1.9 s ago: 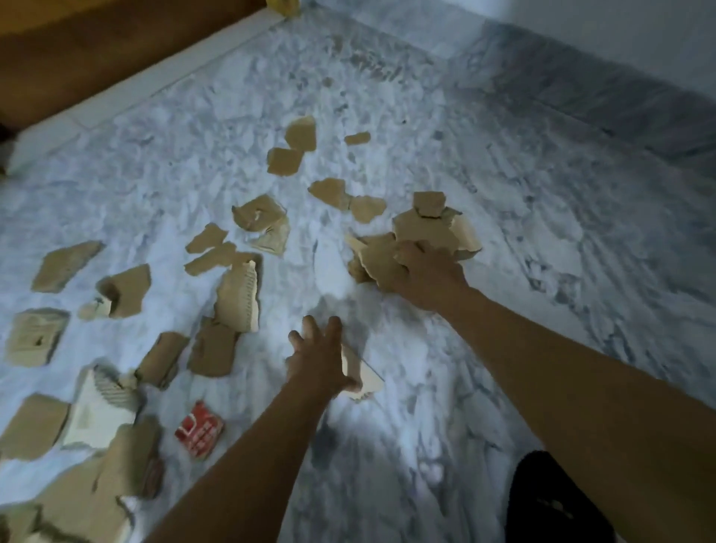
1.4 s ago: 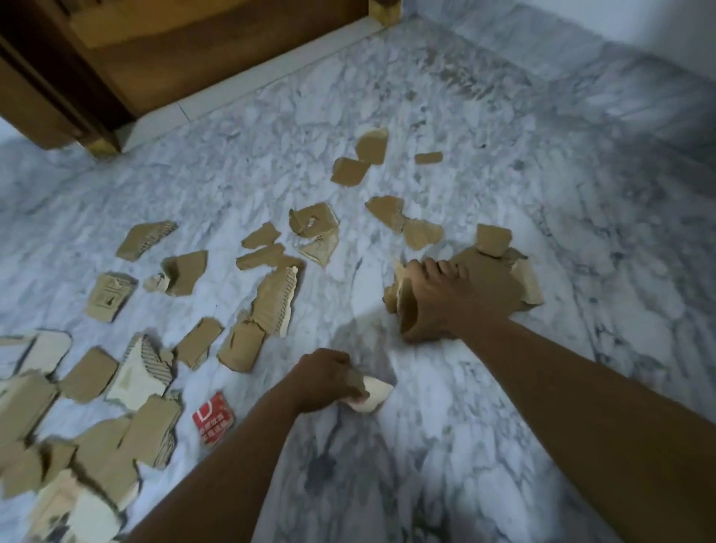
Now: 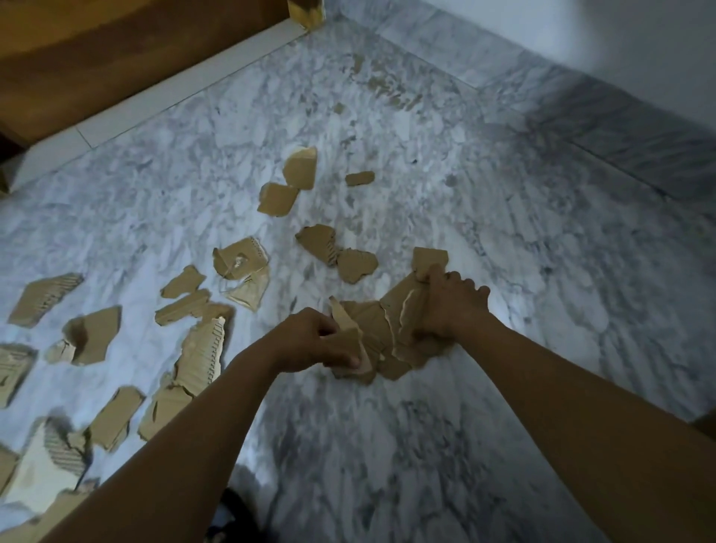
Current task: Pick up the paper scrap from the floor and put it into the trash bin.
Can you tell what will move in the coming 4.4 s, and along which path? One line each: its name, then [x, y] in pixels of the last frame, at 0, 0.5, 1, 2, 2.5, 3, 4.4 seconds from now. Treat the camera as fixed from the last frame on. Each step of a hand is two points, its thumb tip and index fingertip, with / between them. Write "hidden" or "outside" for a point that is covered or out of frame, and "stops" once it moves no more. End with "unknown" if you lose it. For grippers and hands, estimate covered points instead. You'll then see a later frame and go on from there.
pale cardboard scrap with brown scraps: [349, 345] [361, 351] [345, 333] [329, 286] [351, 295] [365, 269] [284, 198]
bunch of brown cardboard scraps: [405, 318] [413, 315] [462, 290] [469, 256] [464, 281] [457, 280] [359, 193]
left hand: [360, 363]/[342, 357] [370, 366]/[345, 312] [348, 341]/[334, 329] [335, 293]/[326, 283] [355, 303]/[346, 286] [365, 279]/[344, 255] [289, 200]/[277, 193]
right hand: [409, 315]/[433, 278] [407, 332]/[424, 320] [449, 297]/[470, 282] [457, 255]/[484, 245] [440, 281]/[482, 274] [437, 281]/[477, 268] [345, 200]/[367, 189]

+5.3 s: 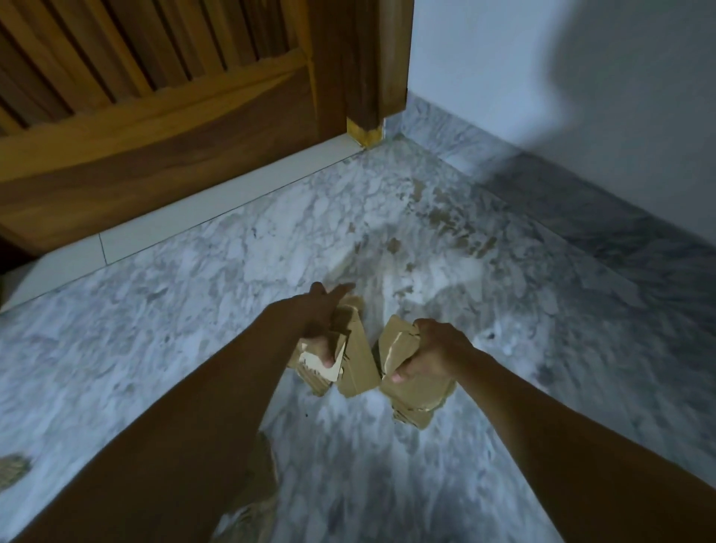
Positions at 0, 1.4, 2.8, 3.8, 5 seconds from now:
pale cardboard scrap with brown scraps: [338, 356] [337, 412] hidden hidden hidden
bunch of brown cardboard scraps: [412, 373] [424, 416] hidden hidden hidden
left hand: [327, 372]/[351, 287] [332, 433]/[340, 406] unknown
right hand: [391, 379]/[415, 323] [403, 422]/[397, 402] unknown

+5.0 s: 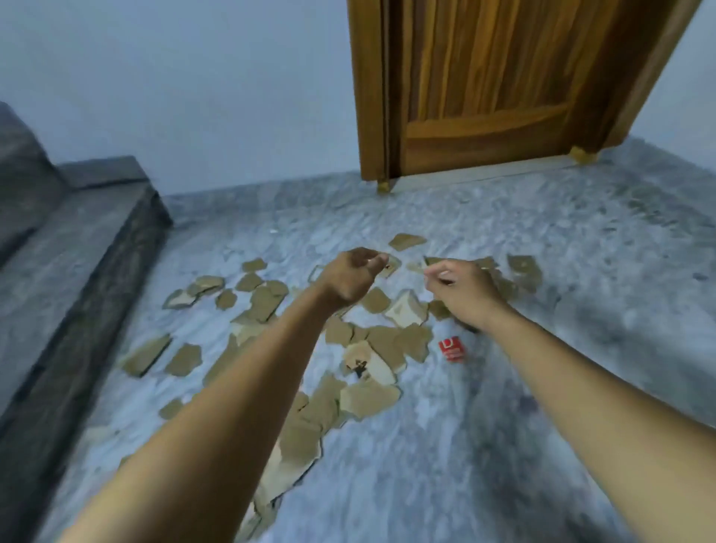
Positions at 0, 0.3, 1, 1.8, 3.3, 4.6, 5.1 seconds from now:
stack of cream and brown cardboard scraps: [285, 461] [285, 461] [285, 461] [271, 473] [314, 445] [300, 485] [302, 489]
bunch of brown and labelled cardboard scraps: hidden hidden outside outside [152, 522] [129, 500] [134, 515]
left hand: [387, 253]/[382, 257] [256, 324]/[259, 330] outside/[114, 511] outside [151, 539]/[142, 526] [141, 508]/[123, 494] [149, 513]/[132, 500]
right hand: [425, 282]/[421, 279] [302, 348]/[301, 343] [212, 515]/[174, 491] [210, 513]/[197, 483] [275, 479]/[259, 444] [260, 512]/[222, 467] [261, 509]/[235, 471]

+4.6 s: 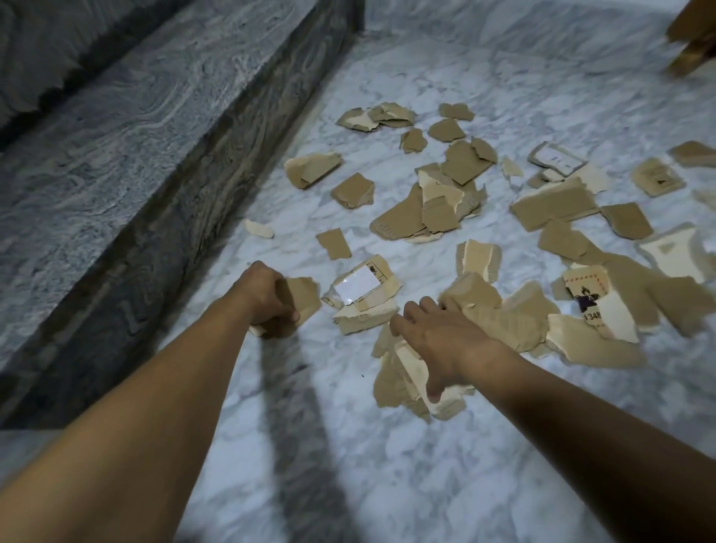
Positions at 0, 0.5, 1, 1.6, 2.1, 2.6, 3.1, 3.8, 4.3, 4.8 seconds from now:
stack of cream and brown cardboard scraps: [420, 375] [419, 378] [418, 377] [474, 278] [518, 371] [450, 426] [535, 345] [568, 400] [483, 444] [442, 436]
bunch of brown and labelled cardboard scraps: [291, 305] [295, 322] [369, 300] [367, 238] [366, 294] [380, 332] [393, 301] [461, 343] [392, 305] [372, 311]
left hand: [299, 319]/[283, 296] [308, 329]/[292, 306] [371, 324]/[357, 283] [383, 247]/[367, 223] [386, 307]/[367, 281] [384, 360]/[362, 305] [409, 322]/[386, 297] [456, 365]/[444, 337] [403, 332]/[391, 301] [382, 336]/[378, 305]
right hand: [432, 397]/[396, 325] [432, 394]/[404, 336] [429, 387]/[409, 344] [469, 254]/[483, 236] [496, 340]/[502, 317] [446, 447]/[464, 373] [525, 351]/[544, 305] [565, 413]/[578, 362] [484, 462]/[471, 382] [445, 440]/[445, 389]

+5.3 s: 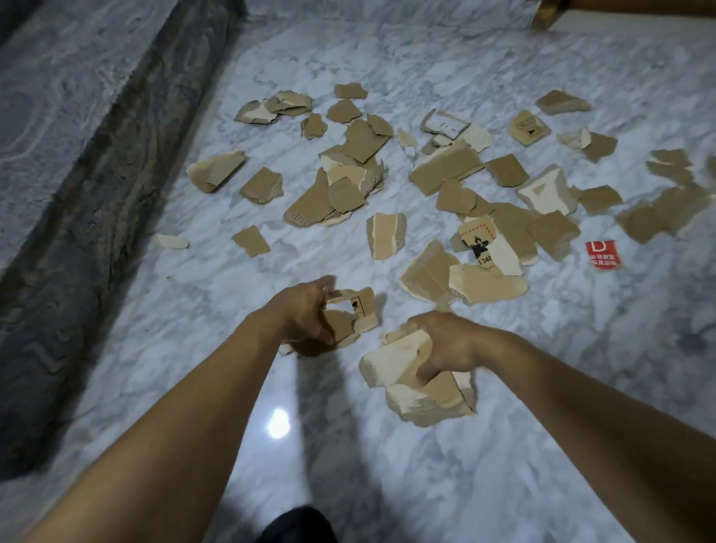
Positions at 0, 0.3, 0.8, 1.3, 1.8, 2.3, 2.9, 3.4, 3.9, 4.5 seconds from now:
stack of cream and brown cardboard scraps: [416, 378] [450, 343] [514, 335] [527, 358] [556, 306] outside hidden hidden hidden hidden
bunch of brown and labelled cardboard scraps: [341, 319] [337, 313] [415, 332] [440, 347] [506, 302] outside hidden hidden hidden hidden
left hand: [332, 339]/[332, 288] [336, 332]/[330, 309] [427, 352]/[416, 321] [450, 370]/[448, 314] [559, 254]/[551, 267] outside unknown
right hand: [417, 384]/[404, 333] [456, 347]/[457, 307] [529, 343]/[525, 314] [539, 361]/[539, 337] [602, 305]/[595, 294] outside unknown

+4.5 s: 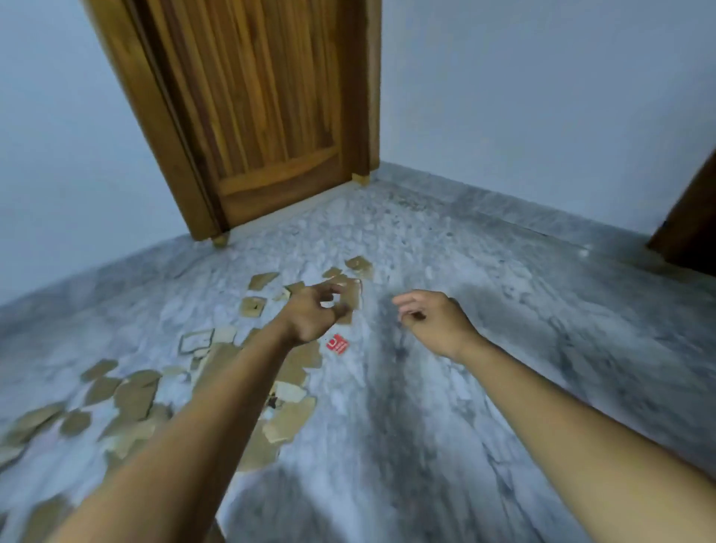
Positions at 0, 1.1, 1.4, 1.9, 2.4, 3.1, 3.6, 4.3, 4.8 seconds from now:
brown cardboard pieces: [257, 450] [257, 450] [248, 446] [255, 442] [255, 445] outside outside outside outside
long beige cardboard scrap: [289, 419] [289, 419] [271, 427] [275, 431] [281, 431] [187, 470] [193, 471] outside outside
left hand: [349, 304]/[346, 291] [170, 411]/[152, 407] [246, 438]/[224, 434] [253, 443]/[232, 436] [261, 452]/[222, 452] outside outside outside outside
right hand: [405, 313]/[394, 304] [236, 400]/[212, 391] [287, 422]/[261, 412] [289, 421]/[268, 412] [292, 434]/[283, 424] [172, 481]/[192, 438] [175, 487]/[198, 439] outside outside

